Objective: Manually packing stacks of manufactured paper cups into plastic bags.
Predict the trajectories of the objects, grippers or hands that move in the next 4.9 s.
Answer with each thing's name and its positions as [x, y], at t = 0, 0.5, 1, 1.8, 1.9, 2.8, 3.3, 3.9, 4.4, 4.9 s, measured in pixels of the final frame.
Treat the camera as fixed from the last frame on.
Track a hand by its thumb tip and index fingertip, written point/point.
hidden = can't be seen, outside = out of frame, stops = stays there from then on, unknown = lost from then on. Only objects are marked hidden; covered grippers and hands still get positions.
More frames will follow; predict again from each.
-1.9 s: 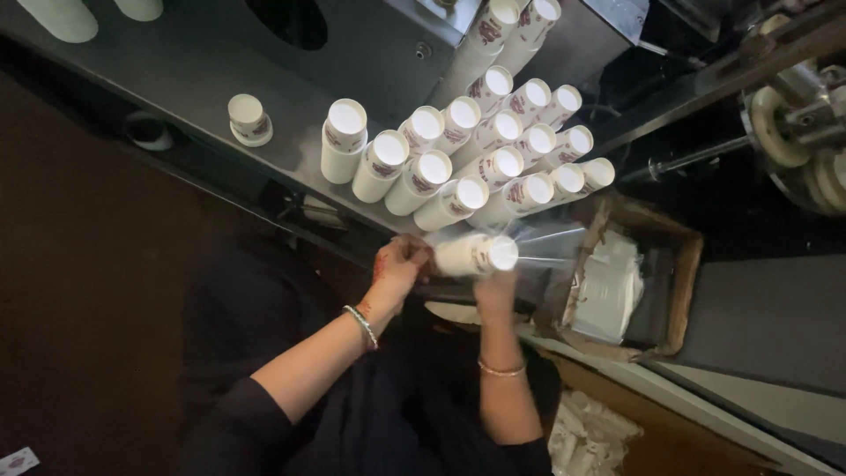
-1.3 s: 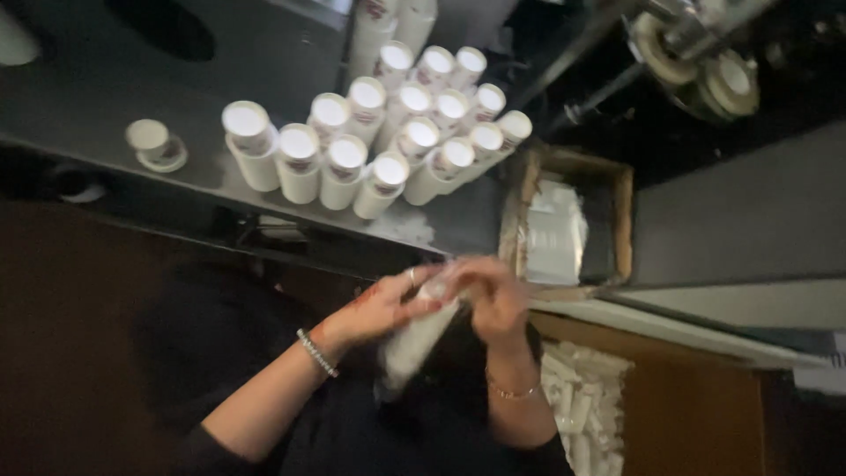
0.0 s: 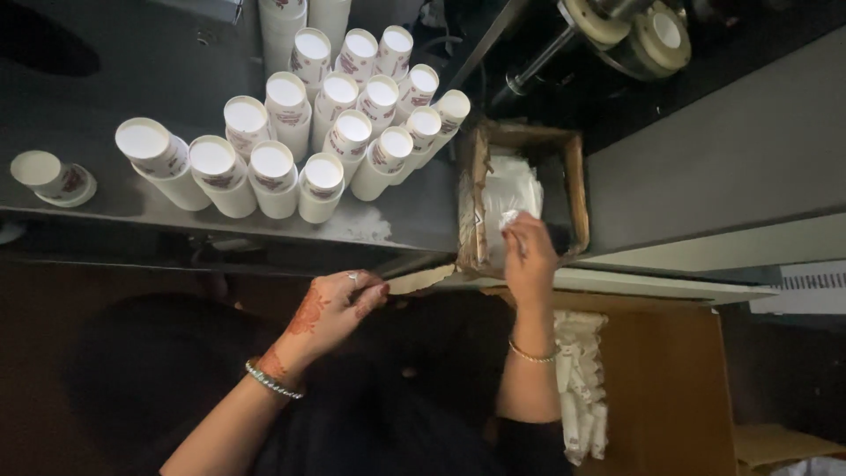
stack of white paper cups: [381, 163] [381, 163] [361, 179] [289, 223] [289, 223] [289, 223] [350, 237] [389, 389] [442, 404] [714, 405]
clear plastic bag: [509, 212] [416, 313] [371, 308] [379, 323] [383, 308] [402, 235] [391, 228] [379, 355] [389, 373] [651, 378]
left hand: [385, 289]/[387, 288] [404, 276]/[409, 273] [360, 302]/[356, 302] [352, 280]/[359, 270] [357, 281]/[368, 281] [346, 212]/[351, 207] [329, 231]/[328, 230] [359, 249]/[356, 238] [426, 332]/[411, 305] [607, 419]/[623, 376]
right hand: [507, 235]/[509, 231] [442, 302]/[438, 296] [378, 169]/[386, 158] [399, 297]/[392, 301] [393, 283]/[385, 294] [374, 176]/[372, 177] [376, 222]/[375, 205] [371, 269]/[369, 264] [442, 341]/[432, 323] [496, 235]/[507, 221]

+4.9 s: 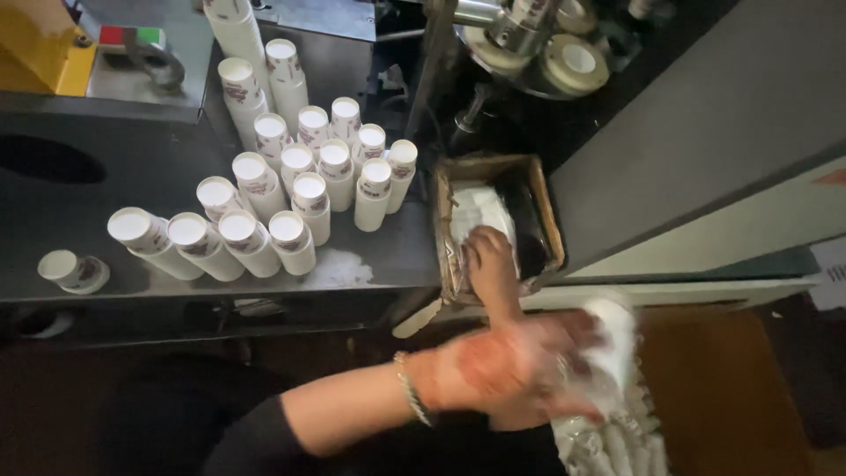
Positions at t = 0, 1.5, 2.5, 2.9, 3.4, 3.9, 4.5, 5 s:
clear plastic bag: hidden [386, 376] [418, 366] [407, 352] [393, 331] [401, 374] [375, 360] [381, 319]
clear plastic bag: hidden hidden [367, 387] [352, 407] [330, 389] hidden hidden hidden
left hand: [575, 404]/[583, 358] [375, 345]/[370, 350] [370, 344]/[370, 351] [373, 368]/[379, 361] [349, 338]/[354, 339] [349, 349]/[354, 345] [348, 364]/[351, 361] [330, 327]/[331, 307]
right hand: [466, 255]/[473, 239] [464, 237]/[464, 231] [429, 343]/[430, 338] [425, 319]/[424, 319] [441, 312]/[444, 306] [380, 210]/[381, 197] [343, 249]/[343, 236] [356, 327]/[359, 315]

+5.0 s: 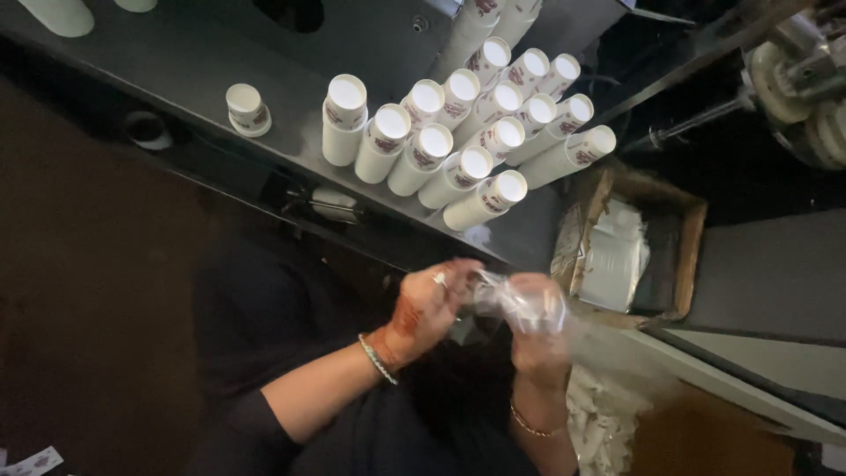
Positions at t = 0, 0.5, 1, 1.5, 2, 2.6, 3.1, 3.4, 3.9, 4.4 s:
stack of white paper cups: [484, 201] [484, 201] [484, 201] [497, 214] [486, 335] [473, 368] hidden hidden hidden hidden
stack of white paper cups: [568, 157] [568, 157] [568, 157] [568, 157] [568, 157] [568, 157] [568, 157] [595, 152] [505, 198] [487, 189]
clear plastic bag: [529, 307] [550, 305] [607, 168] [543, 154] [478, 343] [458, 366] hidden hidden hidden hidden
clear plastic bag: hidden hidden [494, 299] [476, 289] hidden hidden [409, 309] [405, 300] [401, 292] [449, 299]
left hand: [470, 286]/[482, 268] [492, 325]/[481, 325] [492, 205]/[499, 204] [464, 217]/[468, 222] [473, 255]/[477, 247] [507, 332]/[499, 311] [424, 269]/[418, 265] [424, 263]/[418, 260] [423, 267]/[418, 261] [471, 251]/[471, 249]
right hand: [501, 301]/[508, 291] [497, 312]/[500, 296] [539, 186]/[537, 185] [505, 197]/[503, 179] [507, 256]/[506, 254] [502, 352]/[517, 336] [646, 321]/[639, 310] [568, 168]/[595, 157] [472, 216]/[503, 198] [459, 303]/[457, 288]

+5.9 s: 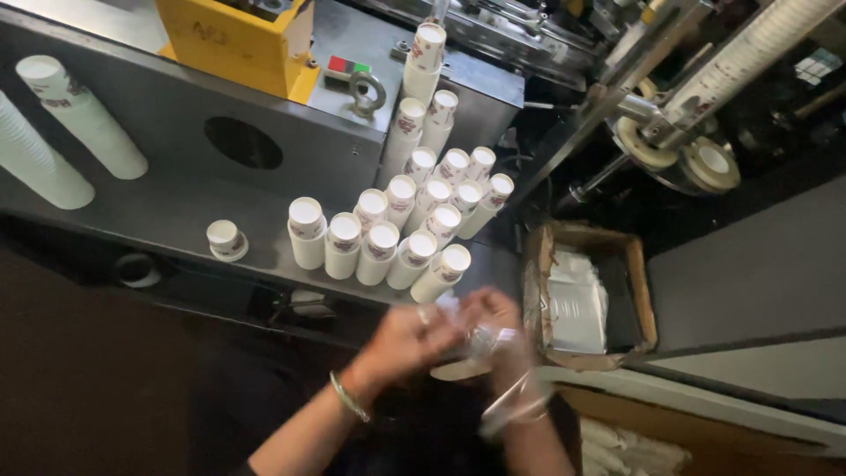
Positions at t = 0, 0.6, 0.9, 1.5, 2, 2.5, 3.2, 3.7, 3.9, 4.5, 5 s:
stack of white paper cups: [440, 274] [442, 316] [434, 392] [467, 403] hidden hidden hidden hidden hidden hidden hidden
stack of white paper cups: [438, 227] [438, 227] [438, 227] [438, 227] [438, 227] [438, 227] [438, 227] [438, 227] [432, 227] [444, 274] [444, 274]
clear plastic bag: [500, 370] [470, 306] [433, 400] [462, 406] hidden hidden hidden hidden hidden hidden hidden
clear plastic bag: hidden hidden hidden hidden [565, 307] [566, 378] [453, 394] [454, 375] [457, 369] [464, 382] [461, 412]
left hand: [448, 333]/[452, 329] [408, 314]/[409, 312] [436, 312]/[438, 307] [491, 393]/[478, 365] [600, 455]/[607, 442] [532, 382]/[523, 354] [418, 324]/[430, 323] [446, 348]/[431, 355] [438, 357]/[428, 362] [433, 363]/[448, 340] [431, 359]/[439, 366]
right hand: [468, 308]/[469, 305] [446, 306]/[444, 293] [447, 337]/[439, 331] [530, 367]/[507, 358] [551, 322]/[557, 320] [606, 386]/[608, 381] [521, 357]/[527, 355] [463, 260]/[467, 254] [437, 238]/[445, 220] [461, 340]/[455, 317] [494, 373]/[485, 380]

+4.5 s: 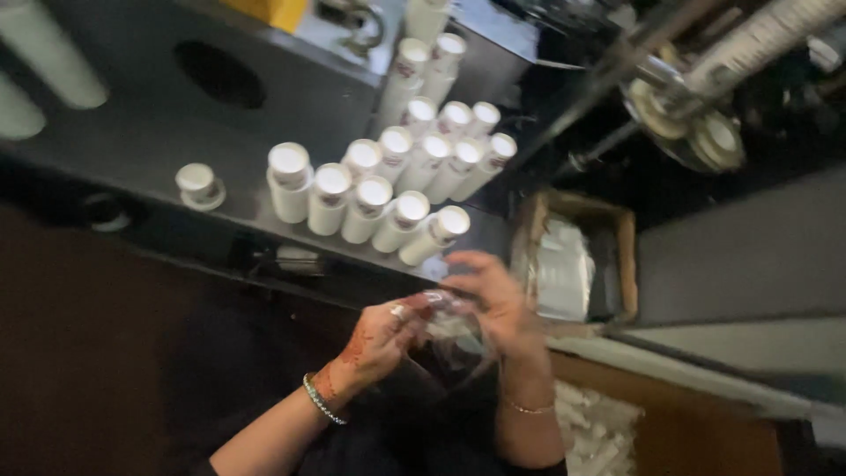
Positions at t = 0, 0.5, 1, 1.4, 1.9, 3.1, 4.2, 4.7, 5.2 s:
stack of white paper cups: [435, 235] [435, 235] [435, 235] [435, 235] [403, 315] outside hidden hidden hidden
stack of white paper cups: [455, 169] [455, 169] [455, 169] [455, 169] [455, 169] [455, 169] [455, 169] [449, 220] [430, 236]
clear plastic bag: [456, 341] [450, 369] [438, 335] [455, 236] [399, 326] outside hidden hidden hidden
clear plastic bag: hidden hidden hidden hidden hidden hidden [446, 329] [437, 343] [443, 326]
left hand: [424, 321]/[440, 298] [422, 316]/[429, 323] [421, 319]/[424, 312] [416, 228]/[416, 223] [384, 268]/[384, 263] [575, 463]/[574, 433] [430, 296]/[425, 299] [427, 318]/[430, 316] [427, 319]/[442, 303]
right hand: [457, 300]/[452, 276] [487, 333]/[477, 340] [450, 283]/[447, 283] [440, 197]/[440, 188] [428, 257]/[432, 249] [554, 301]/[510, 315] [486, 194]/[491, 191] [457, 225]/[464, 212] [461, 262]/[461, 245]

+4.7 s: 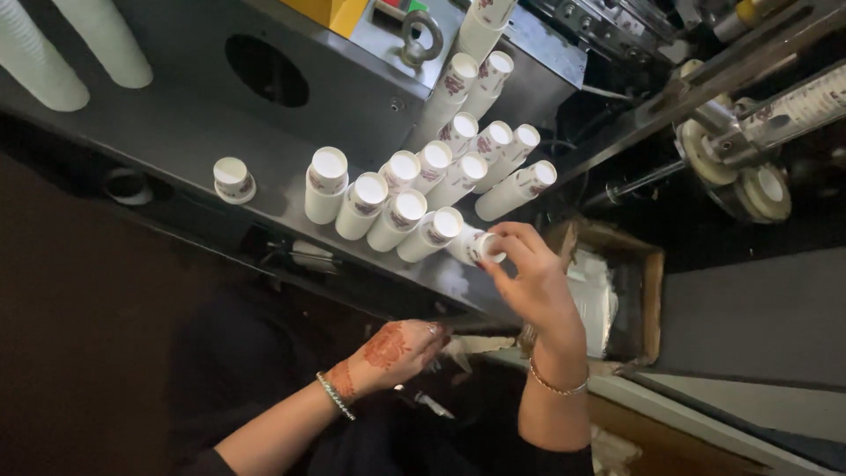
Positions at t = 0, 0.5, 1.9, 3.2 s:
stack of white paper cups: [473, 246] [451, 259] [451, 259] [457, 393]
clear plastic bag: [447, 370] [457, 356] [465, 284] [450, 393]
left hand: [440, 343]/[442, 340] [442, 348]/[458, 333] [443, 274]/[443, 269] [431, 360]/[437, 342]
right hand: [485, 257]/[493, 245] [484, 294]/[488, 278] [482, 242]/[477, 242] [507, 379]/[516, 367]

